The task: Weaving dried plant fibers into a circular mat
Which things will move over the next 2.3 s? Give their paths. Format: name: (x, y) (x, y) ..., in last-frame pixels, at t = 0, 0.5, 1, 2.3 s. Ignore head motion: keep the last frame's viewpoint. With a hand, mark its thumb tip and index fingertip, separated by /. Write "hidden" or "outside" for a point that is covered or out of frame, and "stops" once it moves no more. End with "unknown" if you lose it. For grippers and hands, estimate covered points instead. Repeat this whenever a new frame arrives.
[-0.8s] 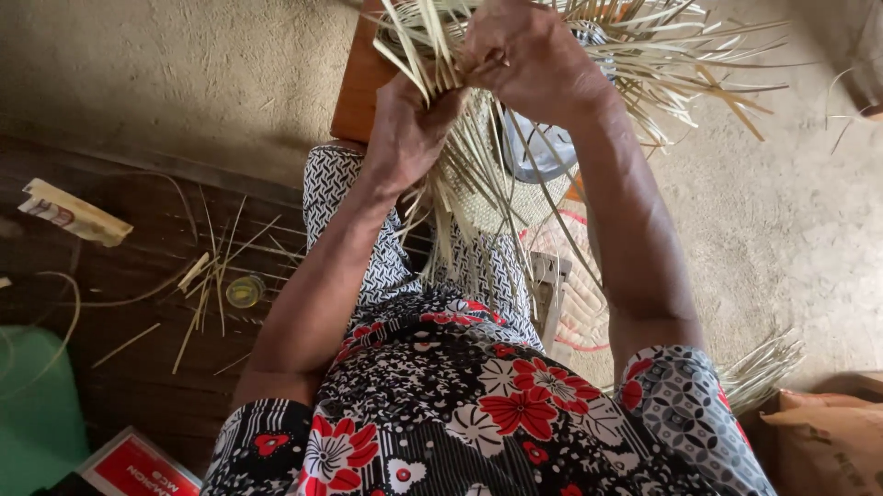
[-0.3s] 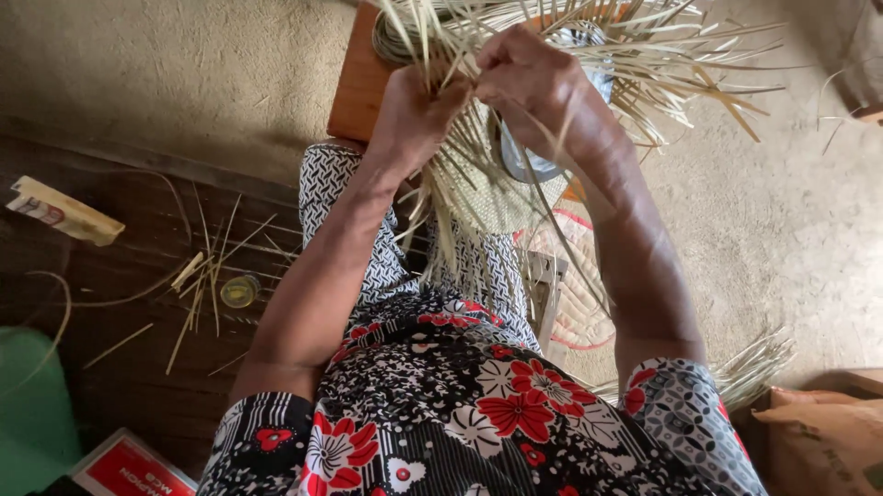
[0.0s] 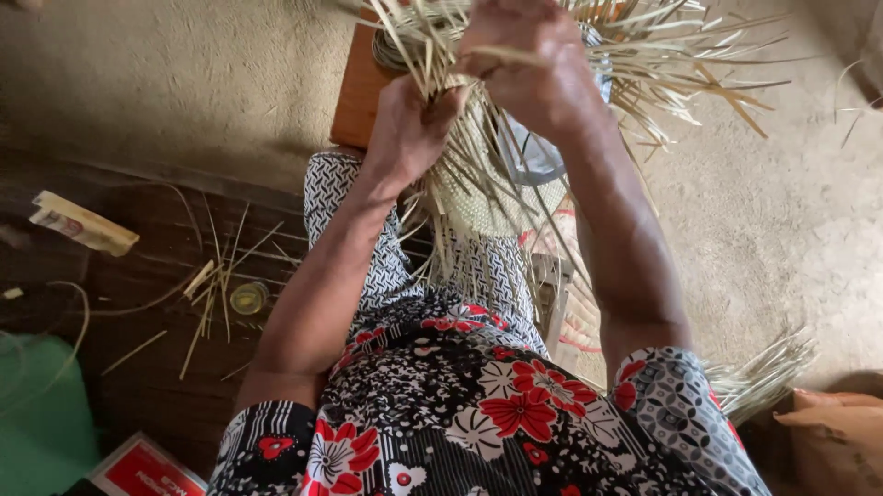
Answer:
left hand: (462, 87)/(463, 87) (465, 78)/(468, 83) (463, 74)/(444, 108) (450, 87)/(453, 63)
right hand: (463, 42)/(468, 61) (487, 63)/(494, 80) (493, 169)/(491, 168) (781, 284)/(784, 262)

